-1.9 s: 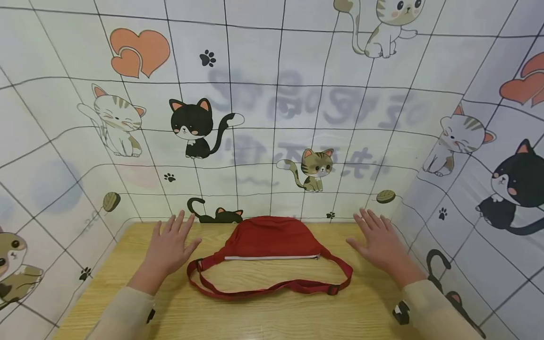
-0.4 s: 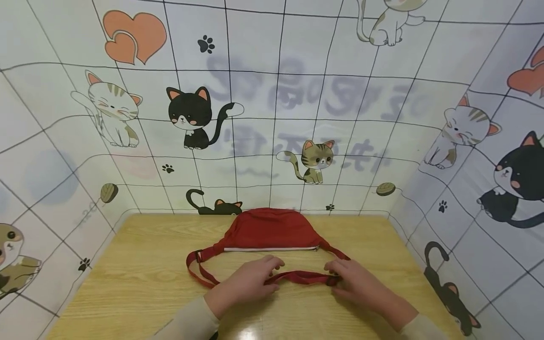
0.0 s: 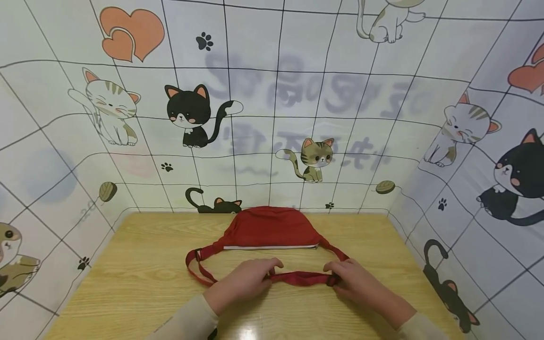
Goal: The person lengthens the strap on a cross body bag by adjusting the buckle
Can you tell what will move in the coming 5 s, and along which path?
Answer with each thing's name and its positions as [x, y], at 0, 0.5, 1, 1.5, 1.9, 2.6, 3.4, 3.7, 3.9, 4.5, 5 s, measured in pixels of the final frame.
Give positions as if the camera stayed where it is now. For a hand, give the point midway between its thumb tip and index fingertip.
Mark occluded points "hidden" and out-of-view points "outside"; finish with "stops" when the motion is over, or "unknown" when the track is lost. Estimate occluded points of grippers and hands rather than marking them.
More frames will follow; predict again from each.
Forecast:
left hand: [281, 276] [278, 268] [276, 267] [285, 268] [305, 265] [312, 266] [309, 266] [307, 264] [307, 264] [305, 260] [306, 259]
right hand: [332, 280] [331, 276] [330, 275] [325, 271] [320, 269] [317, 269] stops

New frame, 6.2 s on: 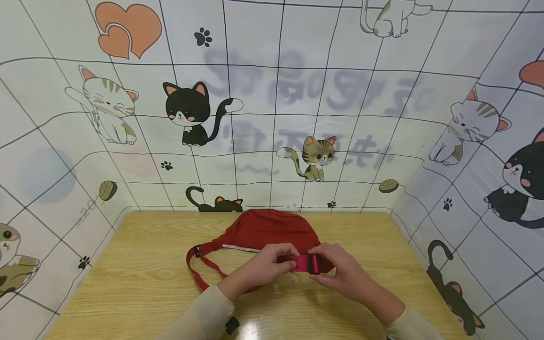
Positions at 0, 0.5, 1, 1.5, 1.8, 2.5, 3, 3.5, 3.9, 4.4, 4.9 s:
left hand: [302, 265] [307, 265] [296, 266] [298, 266] [304, 268] [291, 270] [295, 270] [300, 269] stops

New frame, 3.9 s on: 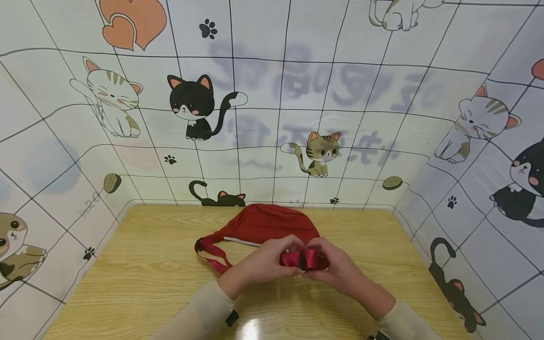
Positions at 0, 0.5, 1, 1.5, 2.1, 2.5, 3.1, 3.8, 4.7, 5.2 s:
left hand: [306, 263] [305, 263] [305, 264] [300, 263] [301, 266] [301, 265] [301, 266] [297, 264] [294, 256] [294, 256]
right hand: [308, 263] [308, 265] [308, 262] [319, 259] [307, 265] [310, 263] [309, 264] [315, 257] [318, 267] [314, 268]

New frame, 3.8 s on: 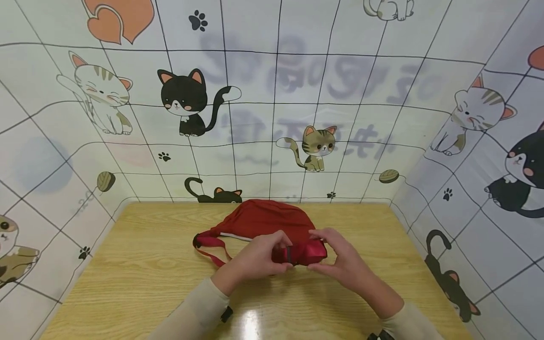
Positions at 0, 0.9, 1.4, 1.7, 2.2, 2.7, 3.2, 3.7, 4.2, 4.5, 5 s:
red cross body bag with strap: [268, 220] [268, 219] [267, 218] [267, 219] [269, 218] [274, 218] [274, 217] [273, 218] [273, 219] [277, 220] [280, 220]
left hand: [294, 258] [290, 251] [291, 251] [291, 251] [288, 251] [284, 247] [285, 247] [283, 247] [283, 247] [279, 245] [277, 246]
right hand: [312, 252] [315, 261] [311, 262] [313, 263] [322, 259] [331, 255] [304, 255] [300, 255] [312, 251] [320, 246] [326, 243]

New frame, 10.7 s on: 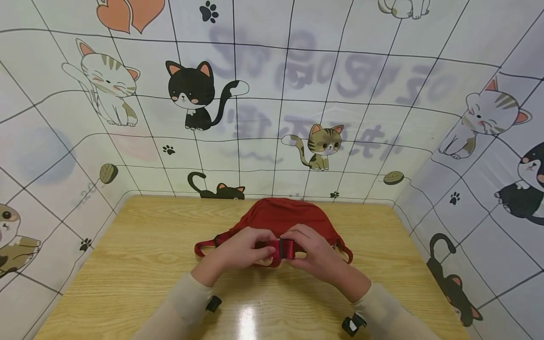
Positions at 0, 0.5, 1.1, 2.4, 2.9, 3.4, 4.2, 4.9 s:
right hand: [285, 251] [286, 250] [284, 251] [285, 250] [288, 249] [287, 250] [286, 249] [296, 246]

